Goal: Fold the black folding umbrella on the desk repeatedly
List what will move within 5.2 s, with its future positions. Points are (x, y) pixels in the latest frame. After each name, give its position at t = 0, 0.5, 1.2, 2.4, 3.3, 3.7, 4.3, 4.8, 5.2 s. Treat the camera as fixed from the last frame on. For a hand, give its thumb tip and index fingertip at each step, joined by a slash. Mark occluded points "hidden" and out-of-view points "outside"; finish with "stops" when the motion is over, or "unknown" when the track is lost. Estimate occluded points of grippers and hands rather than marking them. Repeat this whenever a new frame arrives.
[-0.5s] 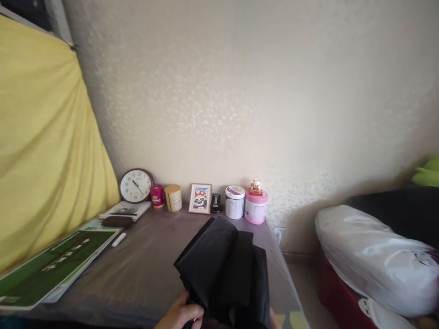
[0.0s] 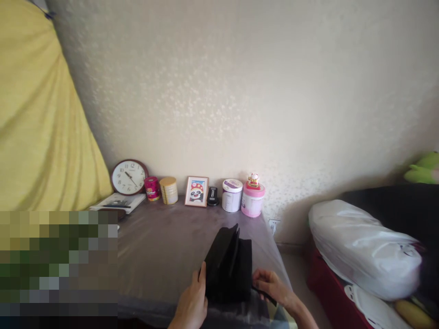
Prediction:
black folding umbrella: (226, 263) (229, 266) (229, 267) (229, 273) (230, 271) (231, 271) (226, 269) stops
left hand: (200, 299)/(205, 265) (202, 305)/(206, 266) (206, 323)/(217, 279) (208, 314)/(221, 273) (208, 318)/(217, 272) (209, 319)/(217, 271) (210, 320)/(215, 277) (208, 304)/(209, 282) (214, 308)/(218, 270)
right hand: (253, 282)/(254, 285) (261, 259)/(256, 251) (227, 240)/(220, 240) (221, 239)/(217, 242) (257, 244)/(259, 240) (253, 262)/(254, 261) (221, 241)/(221, 243) (216, 245)/(214, 246) (212, 255)/(206, 257)

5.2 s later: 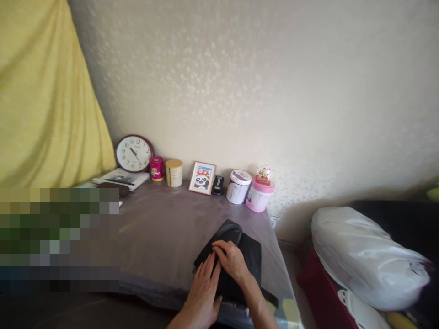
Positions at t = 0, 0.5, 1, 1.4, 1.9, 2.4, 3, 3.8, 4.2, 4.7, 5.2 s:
left hand: (214, 298)/(221, 261) (211, 299)/(219, 259) (210, 298)/(216, 260) (211, 296)/(215, 259) (208, 301)/(215, 258) (208, 302)/(213, 260) (214, 291)/(216, 269) (215, 291)/(219, 257) (215, 290)/(219, 258) (207, 295)/(216, 256) unknown
right hand: (216, 247)/(210, 247) (223, 230)/(218, 231) (222, 239)/(216, 240) (263, 243)/(261, 242) (251, 248)/(248, 250) (226, 231)/(226, 231) (217, 238)/(212, 239) (226, 224)/(221, 224) (221, 240)/(215, 239) (262, 244)/(257, 248) (255, 247)/(254, 257)

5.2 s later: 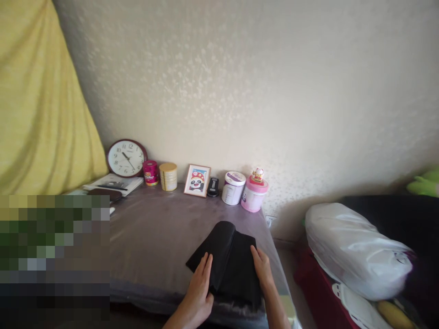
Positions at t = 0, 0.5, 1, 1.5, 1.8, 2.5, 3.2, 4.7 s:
black folding umbrella: (226, 260) (222, 258) (219, 258) (218, 258) (218, 258) (218, 258) (220, 257) (214, 257)
right hand: (250, 245)/(249, 256) (234, 225)/(233, 235) (220, 226)/(221, 224) (215, 230)/(210, 231) (210, 242)/(204, 243) (219, 233)/(214, 232) (251, 240)/(247, 247) unknown

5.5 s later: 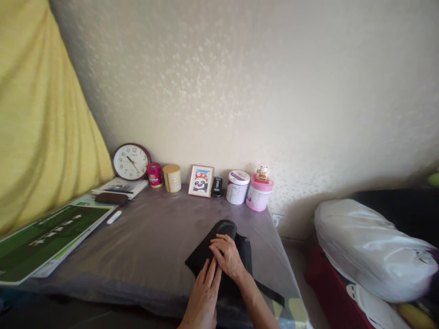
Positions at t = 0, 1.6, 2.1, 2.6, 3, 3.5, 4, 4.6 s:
black folding umbrella: (221, 258) (228, 254) (236, 262) (234, 259) (238, 263) (238, 264) (233, 264) (231, 262)
left hand: (206, 309)/(221, 265) (206, 280)/(210, 256) (211, 284)/(212, 262) (213, 291)/(211, 256) (213, 294)/(212, 258) (214, 296)/(213, 258) (214, 299)/(215, 262) (215, 303)/(222, 263)
right hand: (214, 245)/(208, 246) (262, 247)/(256, 247) unknown

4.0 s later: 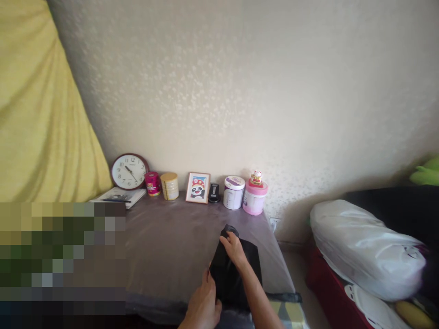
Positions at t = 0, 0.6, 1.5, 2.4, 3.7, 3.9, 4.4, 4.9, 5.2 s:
left hand: (212, 303)/(212, 266) (213, 307)/(219, 266) (210, 312)/(217, 266) (208, 308)/(217, 265) (208, 297)/(210, 277) (214, 300)/(226, 269) (209, 304)/(219, 264) (207, 305)/(215, 263) (207, 306)/(214, 264)
right hand: (222, 236)/(223, 233) (215, 242)/(211, 247) (237, 228)/(235, 226) (250, 251)/(252, 260) (216, 242)/(213, 239) (216, 242)/(211, 240) (221, 238)/(216, 236) (218, 247)/(211, 248) (232, 228)/(228, 225)

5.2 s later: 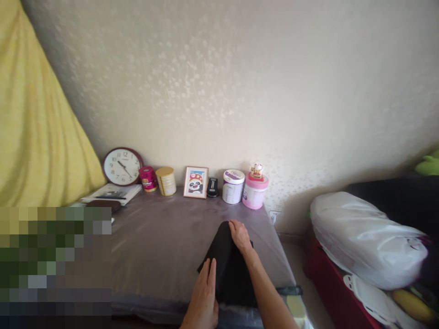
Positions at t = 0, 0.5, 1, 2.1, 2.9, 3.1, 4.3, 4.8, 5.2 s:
left hand: (208, 304)/(214, 262) (210, 300)/(213, 260) (209, 304)/(213, 261) (206, 300)/(207, 271) (205, 305)/(214, 262) (205, 305)/(214, 262) (206, 296)/(213, 258) (204, 295)/(215, 254) (210, 283)/(212, 245)
right hand: (232, 224)/(228, 221) (253, 243)/(250, 249) (237, 231)/(234, 234) (212, 252)/(209, 238) (220, 231)/(215, 230) (226, 225)/(222, 221) (254, 247)/(250, 245) (249, 251)/(247, 249) (255, 248)/(253, 246)

